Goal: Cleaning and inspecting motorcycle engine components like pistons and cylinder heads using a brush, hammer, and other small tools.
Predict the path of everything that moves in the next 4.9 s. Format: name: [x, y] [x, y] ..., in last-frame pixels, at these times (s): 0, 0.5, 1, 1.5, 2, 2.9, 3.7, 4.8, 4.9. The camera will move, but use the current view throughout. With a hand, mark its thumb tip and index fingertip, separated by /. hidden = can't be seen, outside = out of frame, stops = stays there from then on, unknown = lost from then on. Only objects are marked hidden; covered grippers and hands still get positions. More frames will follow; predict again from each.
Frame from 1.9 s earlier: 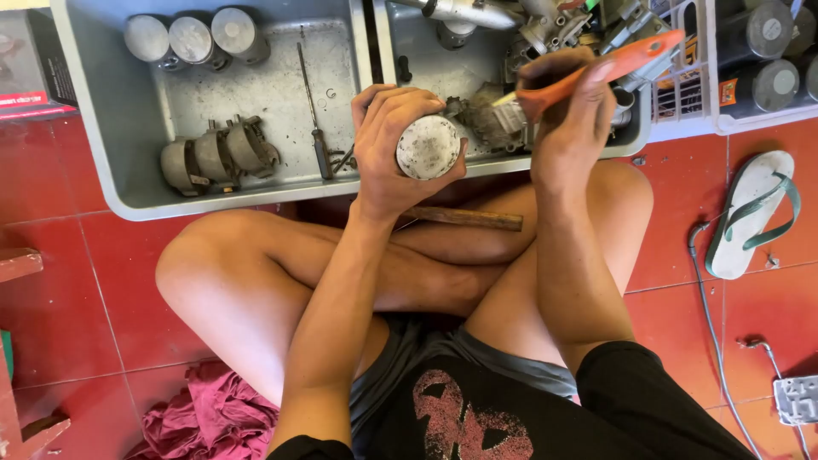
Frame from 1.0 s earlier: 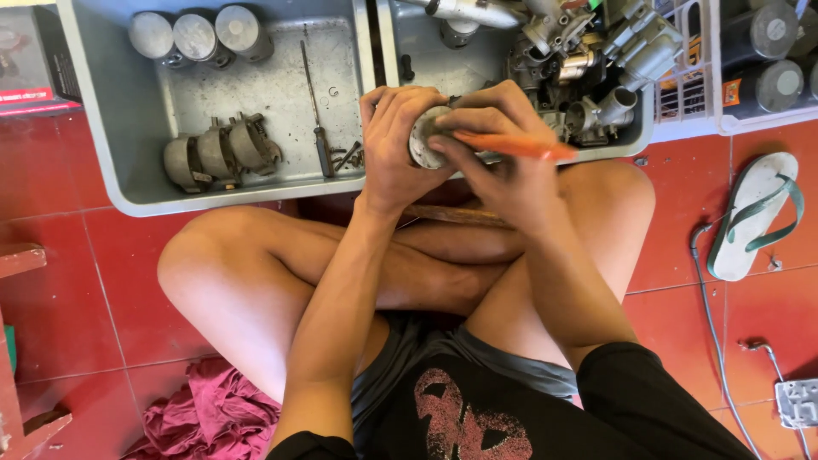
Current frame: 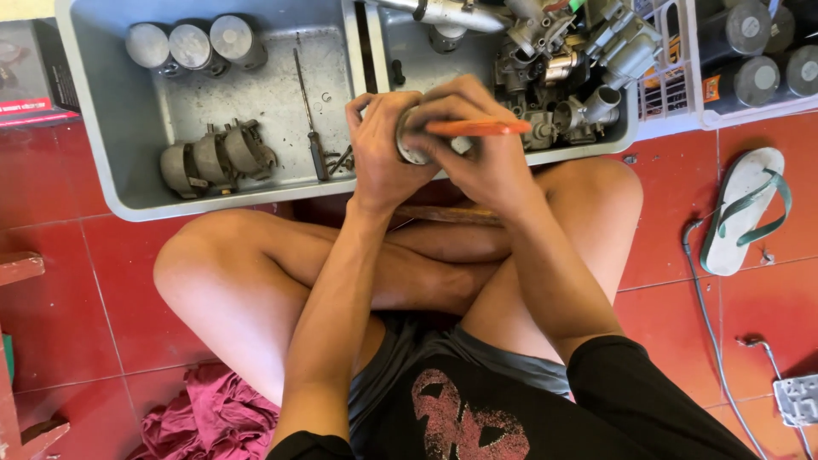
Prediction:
orange-handled paintbrush: [468, 129] [455, 141] [481, 107] [450, 140] [474, 104] [471, 123] [571, 59] [493, 112] [467, 139]
left hand: [438, 135]/[424, 99] [427, 134]/[411, 98] [446, 131]/[421, 98] [430, 127]/[414, 104] [438, 131]/[413, 98] [425, 133]/[412, 101] [438, 133]/[406, 101] [450, 130]/[430, 103] [424, 131]/[429, 102]
right hand: [408, 145]/[414, 126] [411, 172]/[412, 154] [418, 132]/[427, 115] [394, 160]/[399, 148] [413, 127]/[422, 112] [413, 150]/[419, 137] [497, 72]/[510, 64] [427, 120]/[435, 109] [403, 142]/[412, 135]

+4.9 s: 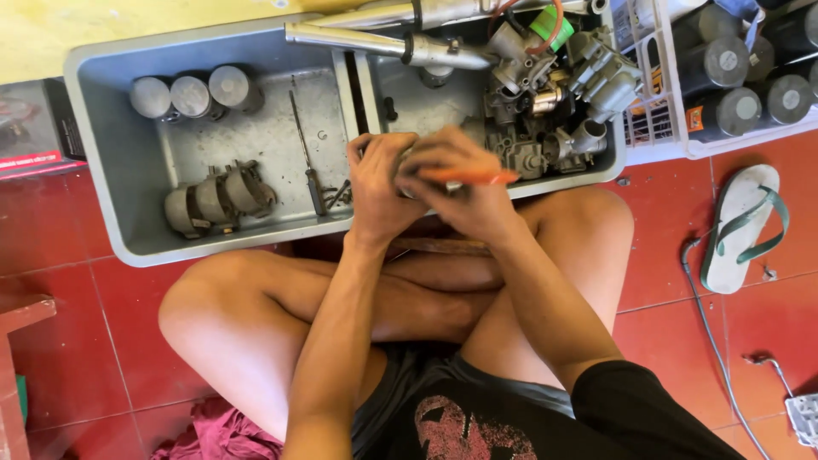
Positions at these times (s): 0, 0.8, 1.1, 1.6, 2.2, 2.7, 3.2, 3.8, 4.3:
piston with pale speckled crown: [404, 171] [417, 179] [394, 172] [383, 149] [363, 138] [375, 143] [356, 138] [354, 135] [386, 150]
orange-handled paintbrush: [460, 176] [474, 153] [530, 114] [531, 98] [479, 137] [430, 178] [409, 175] [478, 138] [483, 144]
left hand: [419, 168]/[422, 142] [432, 162]/[423, 145] [427, 161]/[399, 139] [431, 156]/[383, 118] [308, 123]/[371, 112] [339, 122]/[379, 110] [316, 123]/[366, 124] [334, 117]/[356, 109] [423, 159]/[397, 116]
right hand: [398, 181]/[407, 175] [411, 163]/[418, 153] [454, 136]/[464, 126] [481, 105]/[477, 106] [454, 140]/[468, 129] [406, 167]/[403, 159] [399, 186]/[388, 174] [462, 141]/[464, 130] [458, 144]/[456, 140]

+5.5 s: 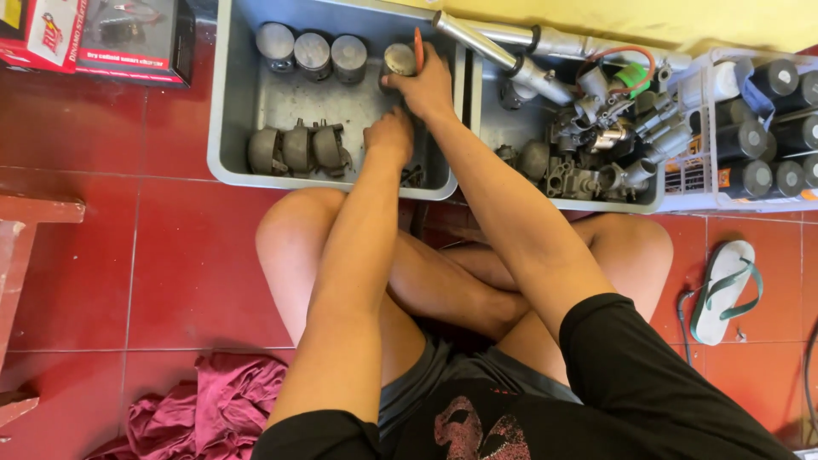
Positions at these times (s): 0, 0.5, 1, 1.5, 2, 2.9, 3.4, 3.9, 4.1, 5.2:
piston with pale speckled crown: [400, 63] [386, 57] [382, 64] [386, 62] [410, 74] stops
piston with slotted skirt: [516, 95] [516, 95] [516, 95] [516, 95] [516, 95] [516, 95] [516, 95] [516, 95] [504, 108] [533, 140]
orange-handled paintbrush: [419, 51] [395, 50] [384, 64] [384, 64] [574, 93] [586, 133] [658, 141] [706, 151] [712, 151] [585, 126]
left hand: [399, 141]/[394, 120] [398, 149]/[400, 137] [324, 68]/[300, 83] [322, 71]/[312, 75] [456, 90]/[441, 52] [528, 128]/[541, 97] [523, 187]/[512, 146] [509, 144]/[479, 109] [509, 121]/[479, 96] [517, 168]/[518, 121]
right hand: [386, 84]/[411, 47] [382, 80]/[401, 49] [379, 85]/[396, 53] [382, 83]/[399, 51] [614, 61]/[568, 62] [620, 103]/[574, 103] [702, 126]/[656, 108] [747, 145]/[722, 124] [767, 143]/[709, 123] [545, 144]/[553, 129]

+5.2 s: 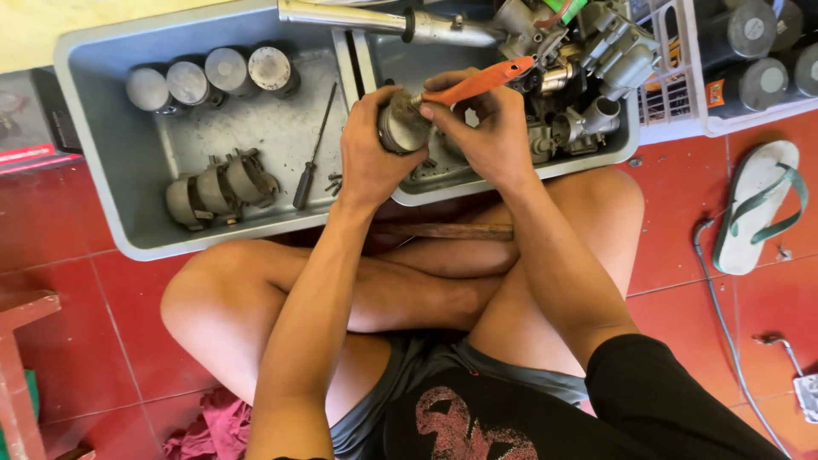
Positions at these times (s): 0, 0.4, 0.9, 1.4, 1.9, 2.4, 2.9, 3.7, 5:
piston with slotted skirt: [404, 125] [400, 126] [378, 114] [401, 118] [431, 133] [417, 134] [425, 131] [420, 134] [386, 121]
orange-handled paintbrush: [467, 87] [448, 117] [503, 65] [480, 78] [481, 69] [470, 92] [475, 73] [466, 85] [430, 143]
left hand: [423, 144]/[398, 94] [426, 154]/[408, 102] [404, 115]/[384, 71] [380, 103]/[404, 94] [446, 161]/[427, 107] [448, 156]/[426, 105] [448, 160]/[431, 110] [444, 156]/[425, 107] [365, 96]/[392, 95]
right hand: [423, 122]/[427, 102] [408, 145]/[411, 128] [450, 90]/[455, 70] [430, 104]/[437, 88] [434, 118]/[438, 99] [419, 135]/[425, 116] [428, 122]/[432, 100] [424, 131]/[425, 114] [400, 145]/[397, 128]

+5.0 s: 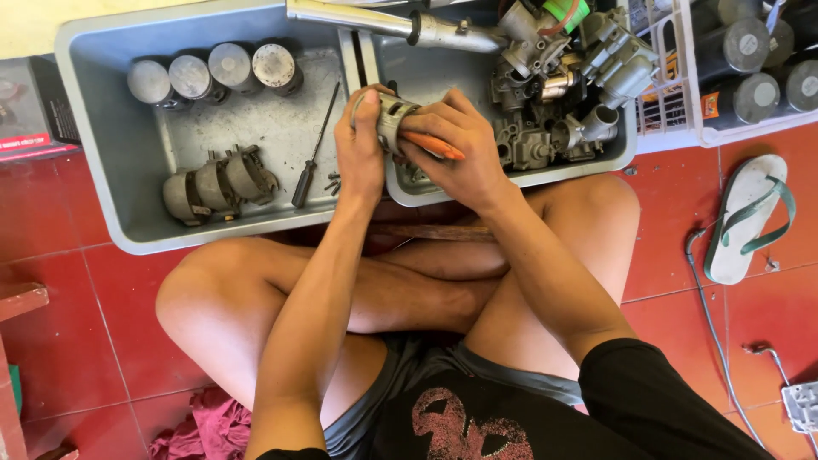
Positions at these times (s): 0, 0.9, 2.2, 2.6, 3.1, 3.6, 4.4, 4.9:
piston with slotted skirt: [390, 123] [250, 97] [342, 93] [349, 104] [355, 98] [359, 105] [358, 105] [360, 112]
orange-handled paintbrush: [432, 144] [410, 94] stops
red-handled screwdriver: hidden hidden hidden hidden [467, 145] [406, 140] [379, 127] [382, 137]
left hand: [369, 97]/[394, 97] [202, 91]/[247, 75] [301, 83]/[353, 76] [307, 81]/[350, 53] [314, 71]/[351, 54] [324, 78]/[363, 70] [323, 79]/[361, 72] [327, 86]/[361, 79]
right hand: [403, 147]/[400, 130] [426, 139]/[427, 119] [368, 238]/[387, 242] [384, 249]/[383, 229] [452, 112]/[439, 98] [402, 151]/[402, 130] [370, 129]/[375, 111] [376, 139]/[387, 129]

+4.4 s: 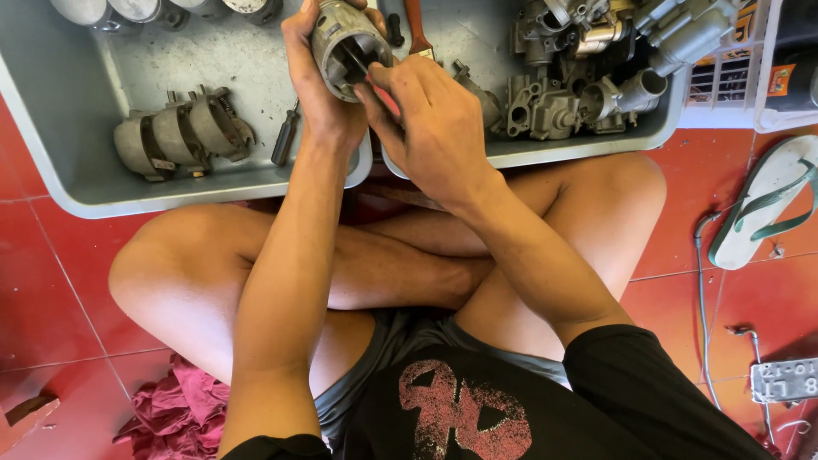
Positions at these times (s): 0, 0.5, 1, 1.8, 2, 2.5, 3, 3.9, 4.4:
piston with slotted skirt: [349, 52] [352, 62] [354, 61] [364, 68] [366, 67] [347, 62] [311, 90] [218, 163] [245, 96]
red-handled screwdriver: [376, 87] [376, 112] [356, 113] [378, 141] [374, 131] [323, 177] [350, 317] [374, 261] [345, 237]
left hand: [303, 13]/[355, 6] [308, 23]/[354, 15] [310, 25]/[355, 13] [317, 34]/[365, 19] [322, 34]/[369, 22] [291, 25]/[338, 15] unknown
right hand: [364, 90]/[373, 68] [372, 105]/[386, 93] [371, 103]/[387, 91] [390, 106]/[414, 97] [389, 107]/[408, 92] [413, 106]/[420, 87] [388, 238]/[391, 219] [401, 185]/[404, 182] [400, 166]/[403, 156]

